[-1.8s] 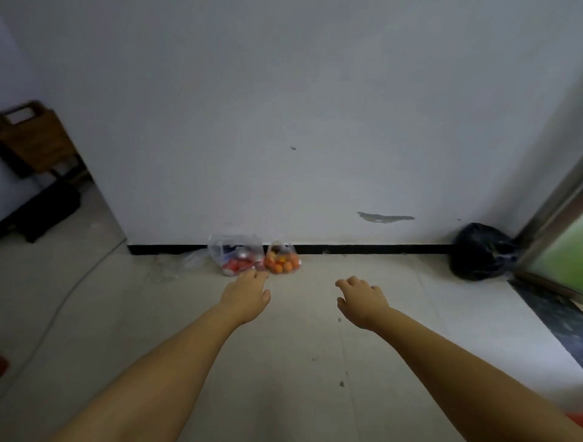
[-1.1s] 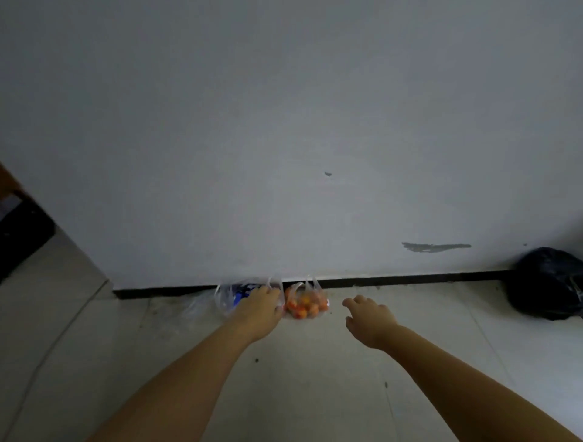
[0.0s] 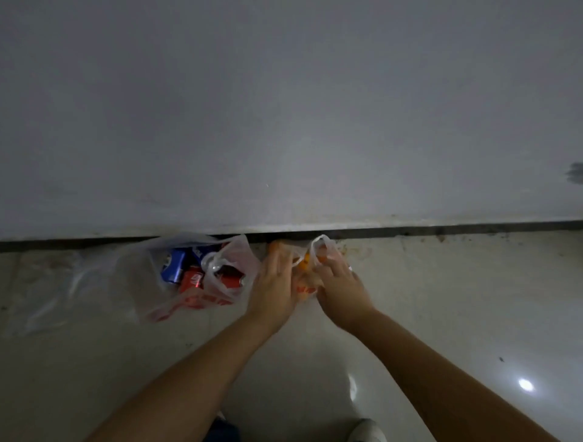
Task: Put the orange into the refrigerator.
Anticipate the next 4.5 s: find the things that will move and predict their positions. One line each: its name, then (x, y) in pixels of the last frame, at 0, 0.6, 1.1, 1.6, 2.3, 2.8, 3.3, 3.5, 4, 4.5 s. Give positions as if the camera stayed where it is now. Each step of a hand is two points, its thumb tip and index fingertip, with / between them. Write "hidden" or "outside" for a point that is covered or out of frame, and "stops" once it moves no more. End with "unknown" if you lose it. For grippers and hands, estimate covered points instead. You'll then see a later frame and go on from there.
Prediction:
small clear plastic bag with red print: (308, 264) (313, 274) (325, 287) (319, 289) (323, 284) (321, 281) (327, 280) (326, 283) (329, 286) (328, 289)
left hand: (297, 279)/(293, 247) (285, 258)/(291, 249) (297, 281)/(292, 282) (310, 314)/(319, 297) (309, 282)/(301, 257) (304, 268)/(288, 252) (341, 309)/(345, 291) (341, 307)/(346, 292) (337, 338)/(343, 331) (365, 322)/(365, 311)
right hand: (321, 287)/(313, 258) (351, 295)/(355, 301) (376, 305)/(377, 304) (353, 289)/(353, 272) (327, 269)/(324, 263) (332, 250)/(332, 244) (366, 268)/(357, 263) (371, 283)/(365, 274) (377, 293)/(377, 292) (369, 289)/(370, 294)

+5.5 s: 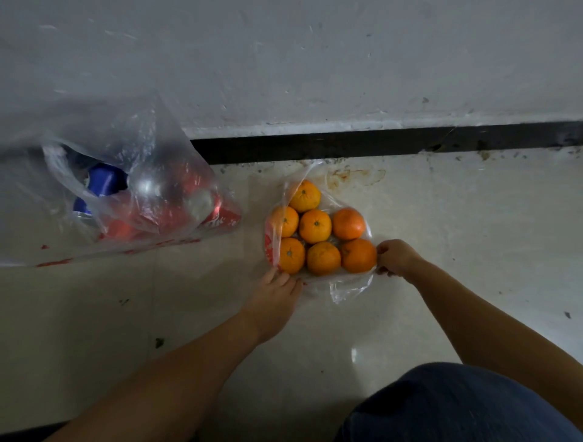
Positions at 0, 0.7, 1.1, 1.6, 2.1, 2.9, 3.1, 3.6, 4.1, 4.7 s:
orange: (290, 255) (290, 255) (290, 255) (290, 253) (287, 251) (364, 235) hidden hidden hidden hidden
left hand: (285, 297)/(284, 294) (256, 245)/(263, 228) (262, 215)/(260, 213) (292, 274)/(288, 258) (296, 290)/(287, 248) unknown
right hand: (378, 259)/(372, 261) (303, 178)/(290, 171) (319, 176)/(316, 181) (310, 288)/(319, 265) (313, 275)/(313, 237) unknown

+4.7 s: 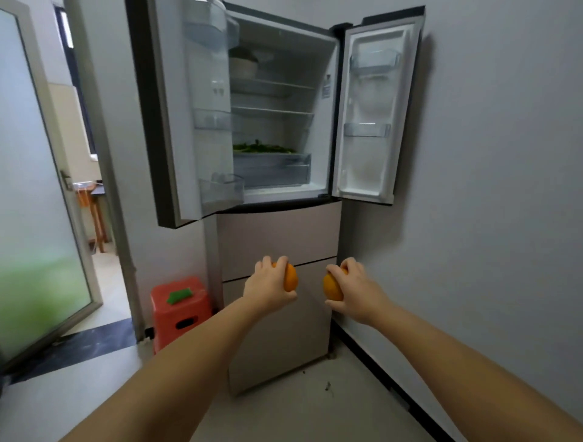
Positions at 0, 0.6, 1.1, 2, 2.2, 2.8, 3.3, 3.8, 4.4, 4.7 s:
orange: (286, 277) (307, 205) (280, 168) (263, 159) (267, 159) (279, 164) (283, 149) (270, 171) (274, 179) (273, 175)
orange: (333, 285) (341, 207) (309, 169) (288, 156) (293, 156) (307, 161) (305, 150) (286, 169) (283, 179) (285, 176)
clear plastic refrigerator drawer: (271, 170) (271, 170) (271, 170) (270, 172) (273, 173) (280, 181) (276, 187) stops
left hand: (297, 291)/(286, 256) (315, 209)/(303, 198) (280, 156)/(276, 165) (261, 151)/(261, 157) (264, 150)/(266, 155) (277, 155)/(279, 160) (283, 139)/(284, 143) (277, 173)/(275, 171) (275, 181)/(278, 174) (273, 177)/(276, 169)
right hand: (323, 299)/(326, 265) (333, 211)/(339, 197) (307, 160)/(308, 165) (288, 149)/(286, 154) (294, 148)/(290, 154) (307, 153)/(303, 159) (305, 141)/(302, 144) (282, 171)/(280, 168) (282, 181)/(277, 173) (286, 176)/(280, 167)

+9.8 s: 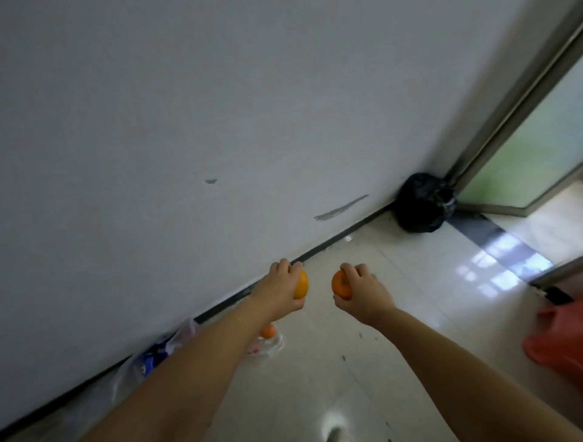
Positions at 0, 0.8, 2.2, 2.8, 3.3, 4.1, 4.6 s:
orange: (298, 283) outside hidden hidden outside hidden hidden
left hand: (306, 294)/(301, 262) outside unknown

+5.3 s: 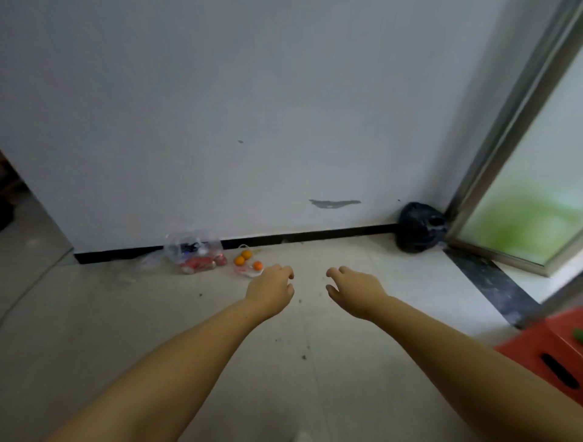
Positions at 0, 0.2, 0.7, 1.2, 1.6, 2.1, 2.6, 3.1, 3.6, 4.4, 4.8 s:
orange: (240, 261) (240, 261) (240, 261) (240, 261) (240, 261) (241, 260) (234, 248) (248, 201) (312, 170) outside hidden
orange: (246, 254) (246, 254) (246, 254) (246, 254) (246, 254) (246, 254) (248, 245) (265, 204) (326, 197) outside hidden
left hand: (291, 281)/(291, 274) (263, 251)/(263, 247) (220, 206)/(220, 208) (224, 194)/(224, 197) (236, 234)/(237, 235) (245, 263)/(242, 259) (237, 249)/(235, 244) (249, 206)/(253, 200) (311, 178)/(324, 171) outside unknown
right hand: (326, 279)/(328, 268) (294, 249)/(297, 243) (250, 204)/(253, 204) (247, 194)/(250, 196) (248, 233)/(248, 234) (244, 257)/(243, 253) (247, 247)/(244, 242) (261, 205)/(265, 199) (316, 197)/(333, 188) outside unknown

